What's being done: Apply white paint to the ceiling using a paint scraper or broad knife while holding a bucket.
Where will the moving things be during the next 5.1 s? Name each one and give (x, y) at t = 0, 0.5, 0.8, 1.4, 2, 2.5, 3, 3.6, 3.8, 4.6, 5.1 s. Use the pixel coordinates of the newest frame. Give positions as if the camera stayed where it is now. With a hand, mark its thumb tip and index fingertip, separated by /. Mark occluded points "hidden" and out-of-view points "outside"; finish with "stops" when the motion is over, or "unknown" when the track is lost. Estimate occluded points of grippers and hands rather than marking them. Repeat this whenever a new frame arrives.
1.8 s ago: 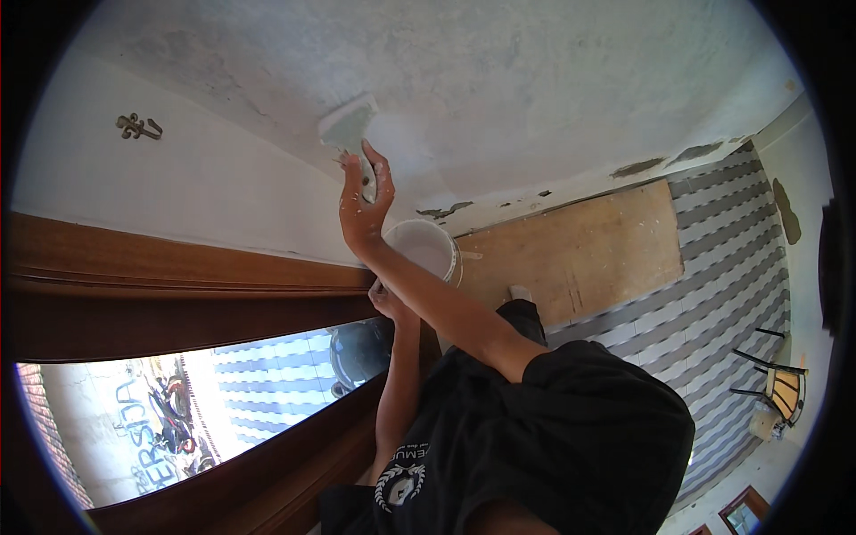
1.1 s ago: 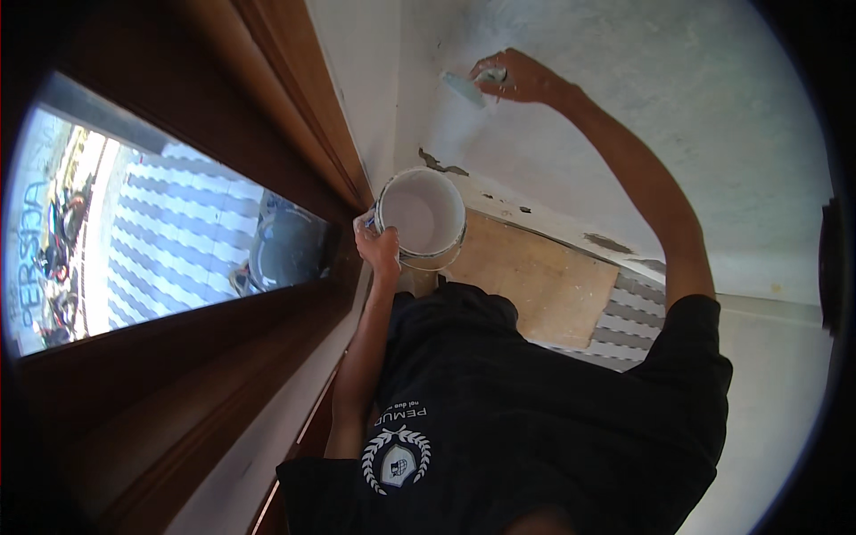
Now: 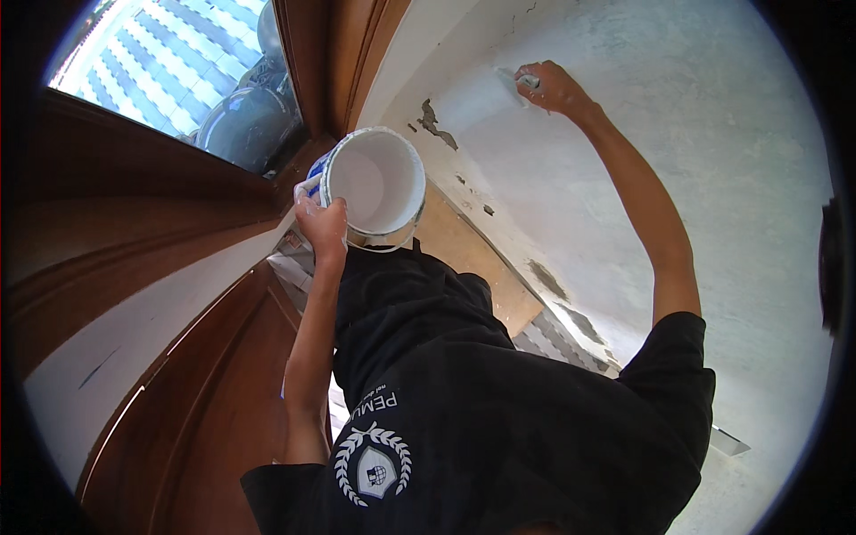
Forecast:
white paint bucket: (372, 183) (375, 186) (378, 194) (378, 189) (379, 192) (387, 192) (380, 199) (386, 200) (387, 198) (391, 197) (405, 196)
wide pale green paint brush: (518, 83) (594, 46) (511, 86) (580, 58) (536, 103) (534, 73) (506, 58) (497, 52) (536, 26) (557, 26) outside
left hand: (334, 200)/(319, 181) (340, 202)/(323, 183) (341, 210)/(326, 191) (343, 206)/(327, 187) (343, 205)/(328, 188) (351, 206)/(337, 188) (347, 214)/(334, 196) (352, 216)/(337, 197) (353, 214)/(336, 193) (357, 211)/(344, 191) (365, 209)/(356, 184)
right hand: (522, 86)/(522, 74) (598, 52)/(597, 39) (520, 91)/(519, 80) (591, 65)/(590, 51) (544, 112)/(542, 100) (545, 79)/(542, 64) (510, 67)/(509, 49) (498, 57)/(496, 42) (540, 25)/(538, 9) (557, 32)/(556, 18) outside

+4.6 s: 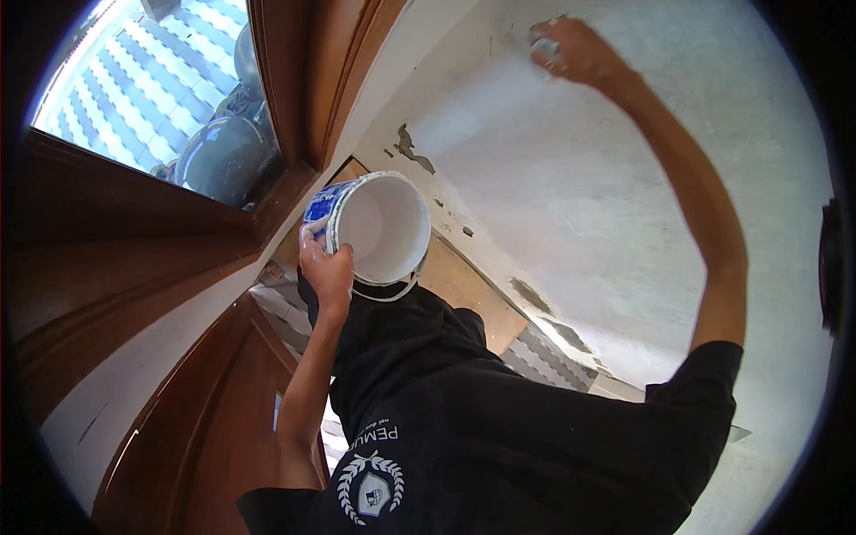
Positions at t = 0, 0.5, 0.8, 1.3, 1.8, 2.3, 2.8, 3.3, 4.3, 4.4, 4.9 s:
white paint bucket: (376, 229) (390, 228) (381, 234) (383, 238) (373, 236) (375, 235) (367, 233) (375, 228) (382, 227) (391, 221) (406, 220)
wide pale green paint brush: (539, 48) (609, 21) (616, 11) (581, 54) (520, 76) (645, 52) (509, 83) (600, 71) (485, 216) (427, 232) (400, 209)
left hand: (342, 244)/(328, 224) (351, 242)/(341, 217) (341, 247)/(330, 219) (342, 246)/(335, 220) (334, 241)/(328, 213) (335, 242)/(328, 212) (326, 238)/(319, 209) (332, 236)/(323, 207) (343, 221)/(340, 190) (349, 218)/(345, 190) (367, 216)/(360, 191)
right hand: (540, 55)/(539, 40) (615, 20)/outside (618, 30)/(628, 14) (557, 82)/(564, 60) (525, 100)/(528, 82) (634, 64)/(626, 37) (510, 96)/(509, 82) (590, 70)/(585, 50) (503, 209)/(496, 206) (436, 223)/(433, 225) (389, 209)/(401, 198)

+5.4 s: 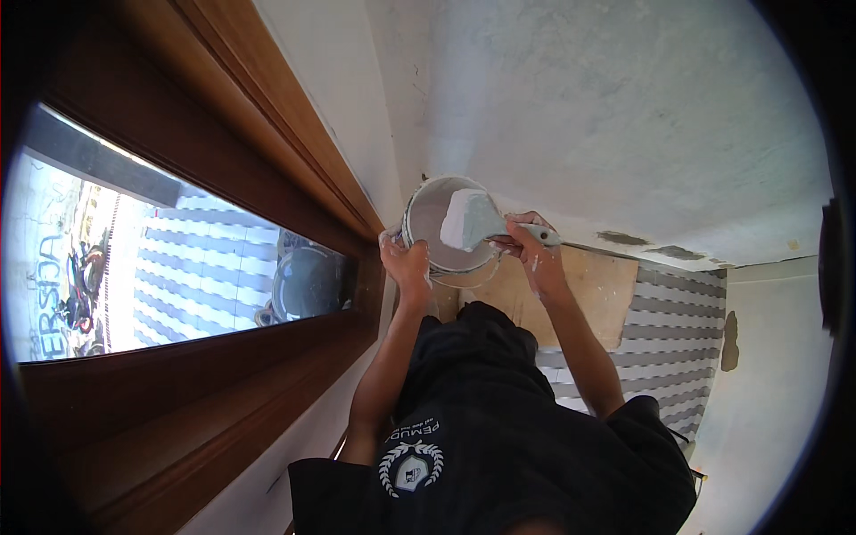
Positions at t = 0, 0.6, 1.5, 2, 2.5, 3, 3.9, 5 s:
white paint bucket: (445, 230) (444, 161) (425, 191) (422, 227) (429, 231) (420, 235) (440, 231) (441, 229)
wide pale green paint brush: (484, 222) (496, 138) outside (498, 119) (500, 75) (542, 13) (570, 0) outside
left hand: (421, 242)/(405, 226) (427, 168)/(406, 160) (399, 203)/(388, 192) (395, 235)/(382, 222) (403, 238)/(392, 225) stops
right hand: (513, 226)/(508, 222) (512, 152)/(517, 148) outside (500, 130)/(505, 130) (500, 63)/(511, 69) (539, 31)/(544, 35) outside/(583, 8) outside

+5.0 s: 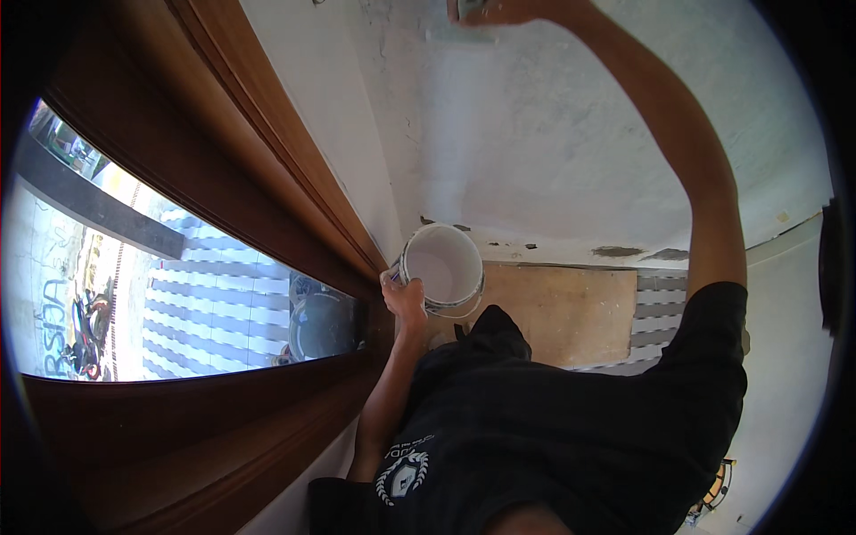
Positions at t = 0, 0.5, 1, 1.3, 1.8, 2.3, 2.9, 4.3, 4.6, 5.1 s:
white paint bucket: (441, 267) (440, 270) (441, 265) (441, 265) (439, 262) (444, 268) (448, 263) (444, 197) (443, 203) (444, 160)
wide pale green paint brush: (464, 19) (432, 88) (424, 104) (420, 113) (449, 44) (443, 263) (473, 239) (466, 156) (469, 144) (463, 55)
left hand: (411, 282)/(398, 274) (409, 286)/(396, 275) (410, 281)/(397, 272) (408, 284)/(394, 273) (407, 283)/(391, 269) (418, 288)/(401, 276) (425, 284)/(404, 275) (410, 214)/(392, 208) (407, 215)/(390, 209) (398, 169)/(385, 162)
right hand: (464, 23)/(457, 20) (431, 96)/(425, 88) outside (425, 116)/(417, 108) (458, 41)/(454, 36) (438, 267)/(438, 255) (485, 226)/(481, 227) (484, 148)/(479, 139) (482, 140)/(479, 133) (474, 34)/(466, 31)

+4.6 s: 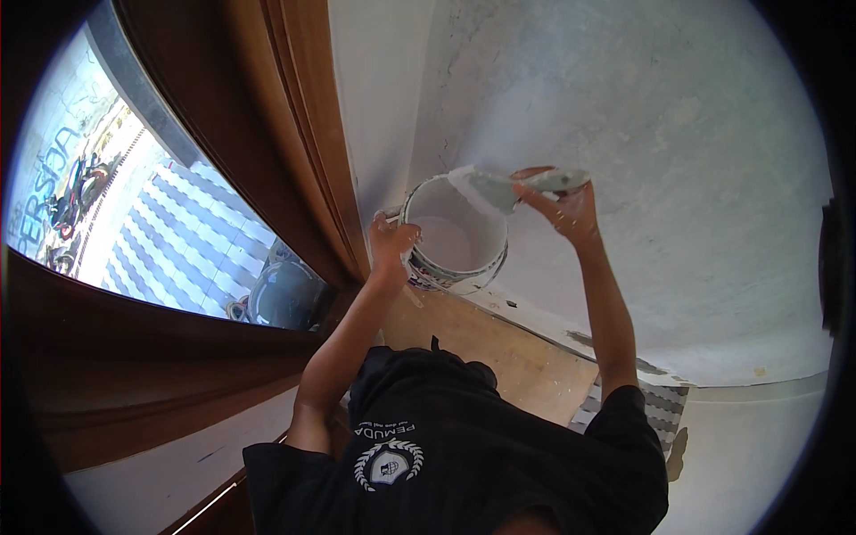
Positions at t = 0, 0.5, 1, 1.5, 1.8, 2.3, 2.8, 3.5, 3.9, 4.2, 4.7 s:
white paint bucket: (453, 231) (474, 192) (489, 195) (507, 187) (489, 201) (451, 240) (439, 249) (431, 256) (429, 263) (425, 266) (426, 273)
wide pale green paint brush: (506, 189) (542, 100) (542, 105) (595, 23) outside (566, 56) (606, 8) (564, 4) (543, 3) (516, 63) outside
left hand: (414, 226)/(400, 214) (426, 180)/(416, 167) (435, 171)/(428, 166) (455, 164)/(451, 160) (444, 184)/(436, 176) (404, 233)/(395, 219) (393, 253)/(384, 235) (391, 260)/(379, 244) (388, 265)/(377, 249) (386, 269)/(375, 253) (383, 275)/(373, 257)
right hand: (519, 190)/(520, 182) (563, 84)/(556, 77) (554, 90)/(550, 83) (604, 8)/(612, 15) outside (558, 54)/(568, 31) outside outside (538, 40)/(526, 16) (510, 100)/(502, 82) outside

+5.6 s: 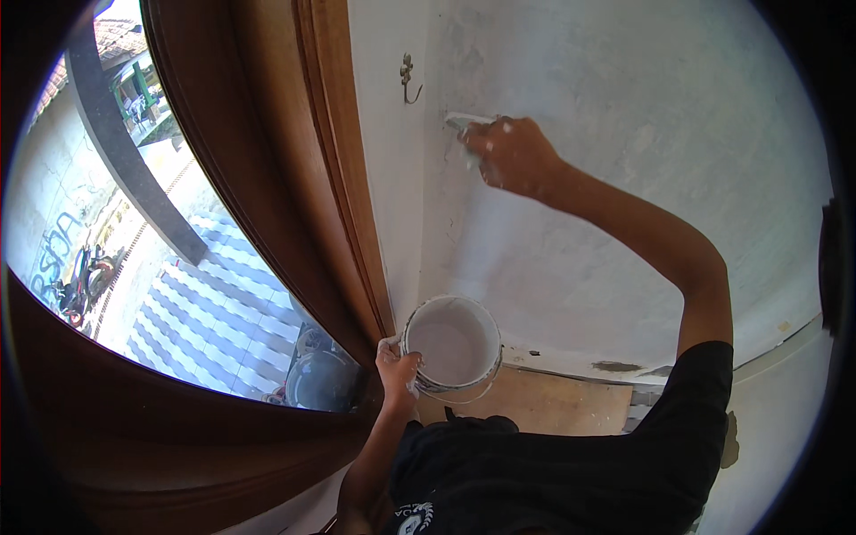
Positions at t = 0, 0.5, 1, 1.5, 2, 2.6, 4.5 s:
white paint bucket: (452, 345) (450, 341) (452, 347) (410, 366) (419, 372) (434, 360) (447, 346)
wide pale green paint brush: (468, 132) (490, 130) (512, 128) (489, 149) (479, 153) hidden (527, 113)
left hand: (417, 354)/(405, 339) (416, 351)/(403, 336) (413, 360)/(402, 344) (376, 381)/(369, 365) (388, 388)/(371, 373) (400, 381)/(386, 363) (410, 355)/(401, 336)
right hand: (486, 155)/(472, 131) outside (501, 98)/(497, 89) (554, 179)/(556, 172) (529, 131)/(532, 124) (511, 72)/(515, 66) (547, 82)/(563, 77)

